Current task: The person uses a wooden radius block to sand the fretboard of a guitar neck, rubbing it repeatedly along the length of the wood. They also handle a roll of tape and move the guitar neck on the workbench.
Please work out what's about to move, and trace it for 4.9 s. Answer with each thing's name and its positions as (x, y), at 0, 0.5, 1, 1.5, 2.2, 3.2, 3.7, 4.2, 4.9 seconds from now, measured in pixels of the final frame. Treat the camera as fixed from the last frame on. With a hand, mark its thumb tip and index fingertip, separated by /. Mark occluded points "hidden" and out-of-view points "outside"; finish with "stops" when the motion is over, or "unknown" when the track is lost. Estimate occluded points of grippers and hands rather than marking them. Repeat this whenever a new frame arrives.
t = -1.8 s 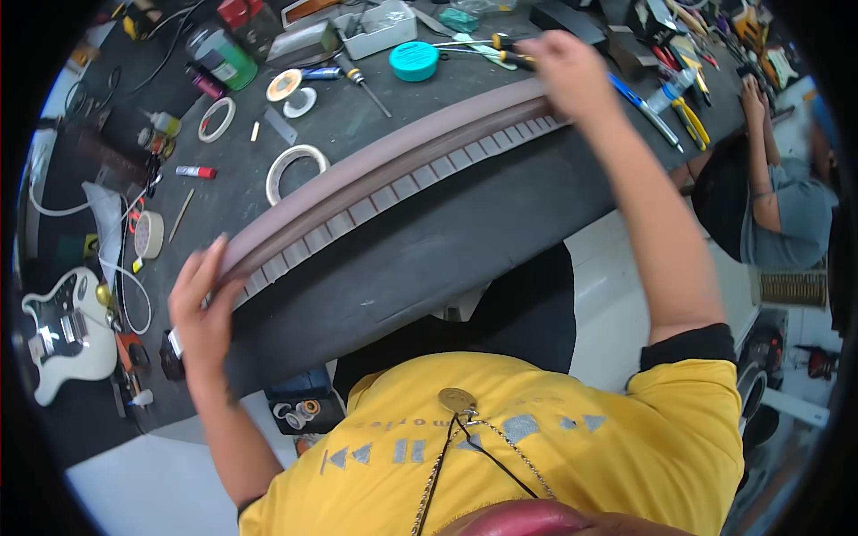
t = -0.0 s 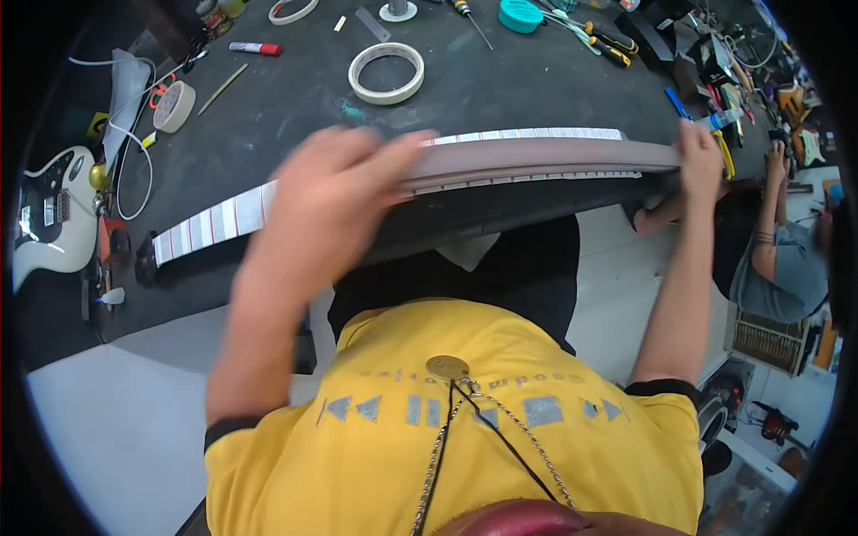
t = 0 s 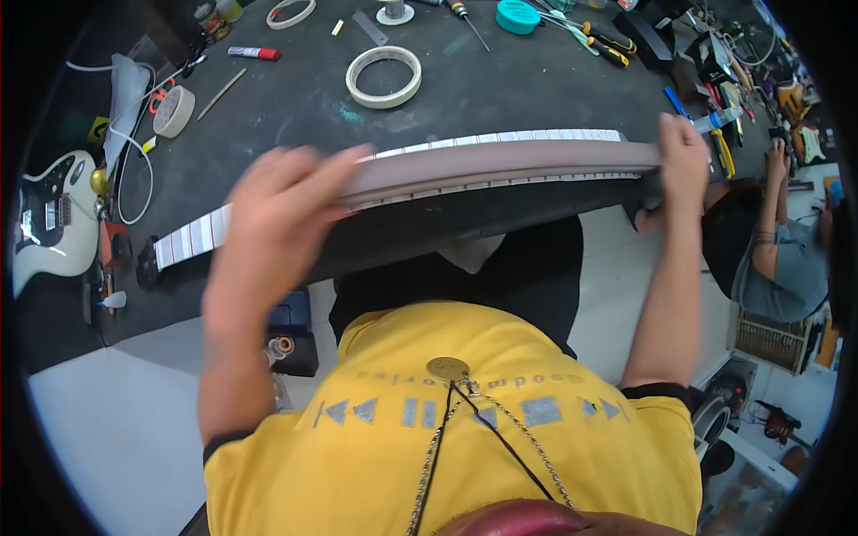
long wooden sanding block: (489, 162) (470, 176) (453, 179) (426, 176) (590, 148) (539, 124) (505, 118) (461, 126) (383, 140)
left hand: (352, 204)/(380, 146) (316, 233)/(328, 181) (279, 243)/(287, 191) (245, 243)/(249, 192) (412, 181)/(450, 129) (390, 167)/(418, 113) (350, 172)/(372, 116) (315, 180)/(334, 125) (243, 208)/(253, 155)
right hand: (664, 113)/(663, 138) (655, 110)/(652, 139) (637, 113)/(633, 142) (612, 104)/(610, 128) (700, 115)/(688, 128) (679, 87)/(674, 108) (652, 74)/(651, 97) (634, 74)/(634, 101) (601, 62)/(607, 88)

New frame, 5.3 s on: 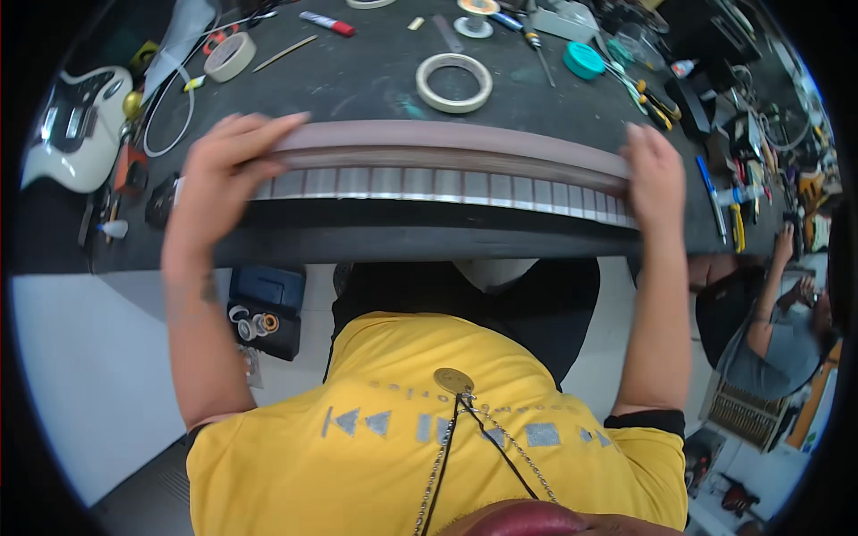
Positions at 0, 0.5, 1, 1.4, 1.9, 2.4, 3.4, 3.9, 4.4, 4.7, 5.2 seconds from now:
long wooden sanding block: (442, 145) (467, 146) (462, 144) (544, 155) (520, 179) (524, 198) (617, 209) (615, 221) (588, 194) (615, 209) (615, 190)
left hand: (301, 161)/(329, 116) (293, 162)/(323, 111) (273, 171)/(301, 116) (371, 161)/(413, 109) (330, 191)/(363, 139) (324, 211)/(355, 160) (456, 197)/(509, 155) (447, 211)/(493, 167) (408, 195)/(454, 148) (438, 194)/(484, 149) (479, 184)/(530, 144)
right hand: (645, 129)/(642, 155) (636, 128)/(631, 149) (625, 126)/(623, 140) (675, 151)/(669, 166) (660, 161)/(653, 178) (670, 177)/(656, 192) (725, 207)/(712, 209) (722, 214)/(710, 223) (701, 180)/(689, 194) (722, 204)/(708, 215) (721, 186)/(711, 199)

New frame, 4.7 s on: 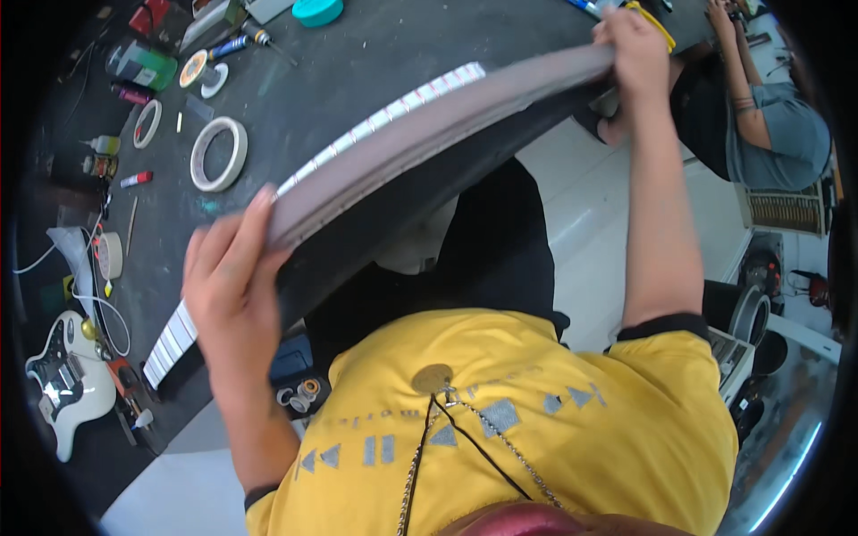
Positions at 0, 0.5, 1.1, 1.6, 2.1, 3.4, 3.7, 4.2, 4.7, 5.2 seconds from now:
long wooden sanding block: (422, 131) (416, 108) (293, 173) (286, 158) (308, 141) (387, 84) (280, 108) (263, 126) (298, 96) (326, 81)
left hand: (253, 273)/(243, 214) (271, 238)/(267, 173) (185, 312)/(171, 264) (181, 312)/(165, 263) (185, 314)/(166, 262) (371, 115)/(446, 29) (308, 127)/(352, 35) (302, 137)/(337, 57) (330, 114)/(366, 38) (351, 97)/(390, 23)
right hand: (589, 8)/(583, 32) outside/(577, 12) (453, 2)/(476, 27) outside/(456, 18) outside/(469, 15) (493, 114)/(520, 83) (466, 88)/(507, 67) (474, 82)/(517, 64) (469, 88)/(512, 68) (467, 89)/(510, 69)

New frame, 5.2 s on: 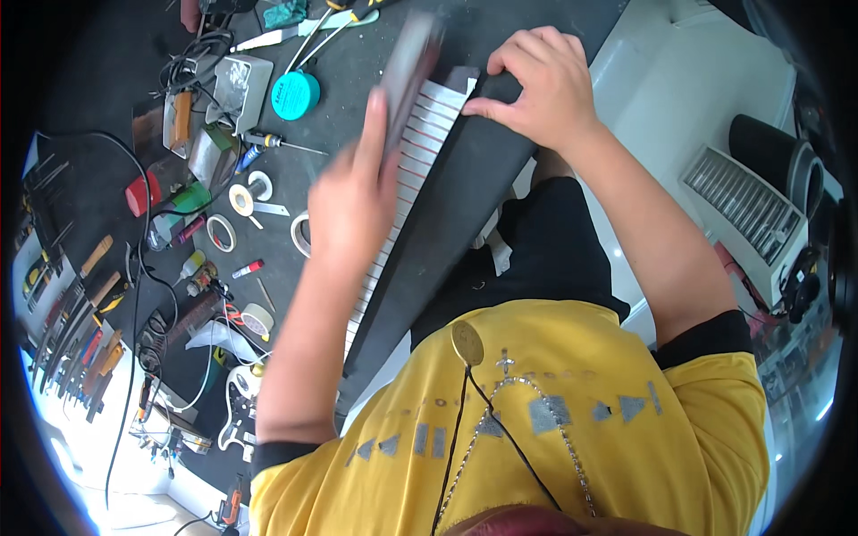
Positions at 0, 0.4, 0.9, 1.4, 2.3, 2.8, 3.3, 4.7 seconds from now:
long wooden sanding block: (365, 174) (341, 261) (345, 299) (341, 291) (338, 336) (330, 342) (369, 164) (380, 175)
roll of white masking tape: (307, 234) (307, 234) (307, 234) (307, 234) (320, 236) (280, 271) stops
left hand: (387, 162)/(372, 96) (364, 247)/(345, 203) (359, 304)/(343, 274) (366, 282)/(360, 238) (351, 335)/(341, 312) (347, 333)/(337, 309) (404, 120)/(408, 55) (408, 142)/(414, 73)
right hand: (470, 109)/(498, 73) (474, 108)/(501, 74) (487, 102)/(501, 68) (490, 93)/(503, 60) (333, 208)/(348, 181) (267, 220)/(281, 198) (506, 31)/(506, 12) (509, 39)/(516, 15)

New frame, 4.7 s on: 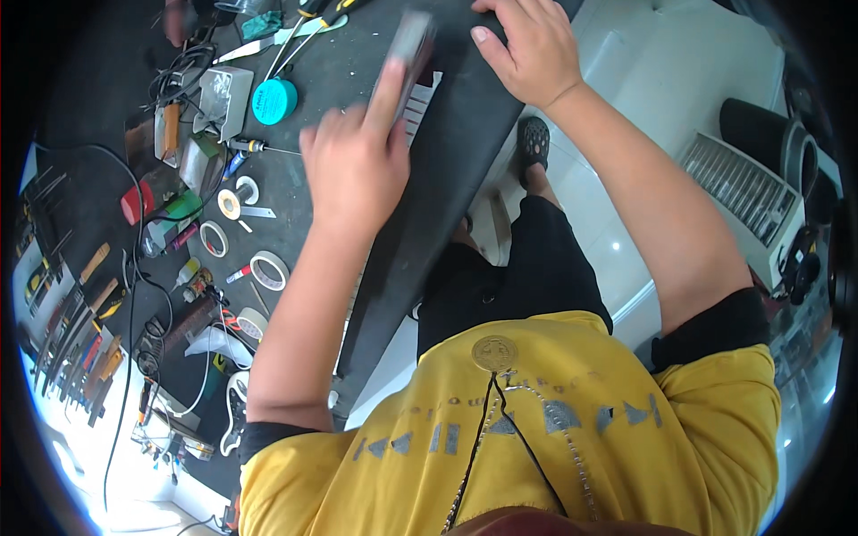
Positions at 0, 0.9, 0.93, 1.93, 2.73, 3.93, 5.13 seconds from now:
long wooden sanding block: (362, 167) (356, 266) (359, 267) (353, 255) (321, 334) (327, 310) (328, 327)
left hand: (389, 135)/(391, 68) (385, 189)/(397, 136) (384, 194)/(394, 140) (385, 293)/(378, 283) (349, 339)/(335, 365) (351, 348)/(349, 384) (344, 343)/(351, 383)
right hand: (481, 30)/(488, 7) (410, 147)/(365, 117) (417, 153)/(370, 128) (373, 225)/(346, 227) (327, 338)/(312, 365) (323, 307)/(310, 339) (334, 350)/(320, 372)

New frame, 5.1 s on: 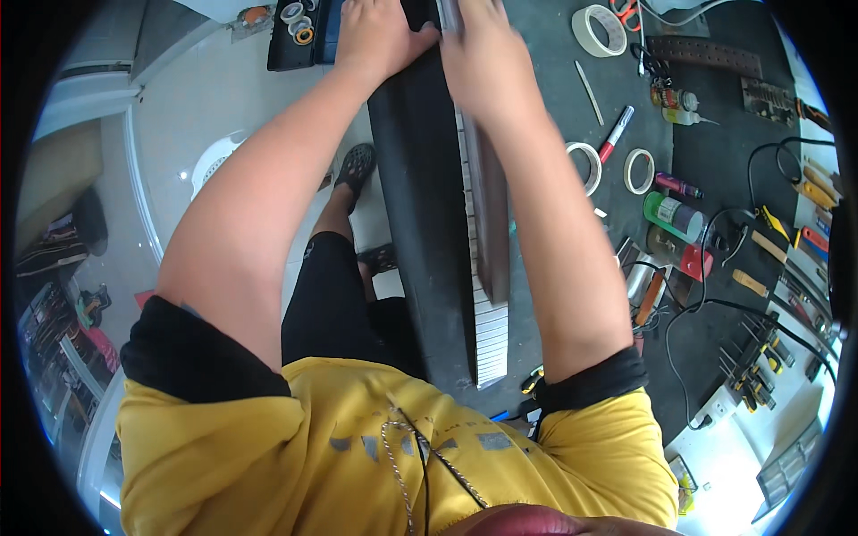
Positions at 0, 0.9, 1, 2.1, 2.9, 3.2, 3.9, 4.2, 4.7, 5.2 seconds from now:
long wooden sanding block: (480, 121) (476, 201) (467, 130) (471, 179) (465, 167) (481, 289) (508, 292) (502, 118) (664, 236) (651, 357)
left hand: (419, 22)/outside (414, 23)/outside (417, 21)/outside (408, 20)/outside (410, 19)/outside (398, 18)/outside (402, 19)/outside (405, 18)/outside (638, 272)/(667, 171) (611, 392)/(656, 332)
right hand: (449, 54)/outside (466, 165)/(474, 91) (443, 63)/outside (455, 126)/(463, 53) (446, 104)/(458, 36) (469, 272)/(471, 217) (493, 276)/(503, 224) (496, 32)/outside (717, 221)/(762, 212) (446, 414)/(455, 400)

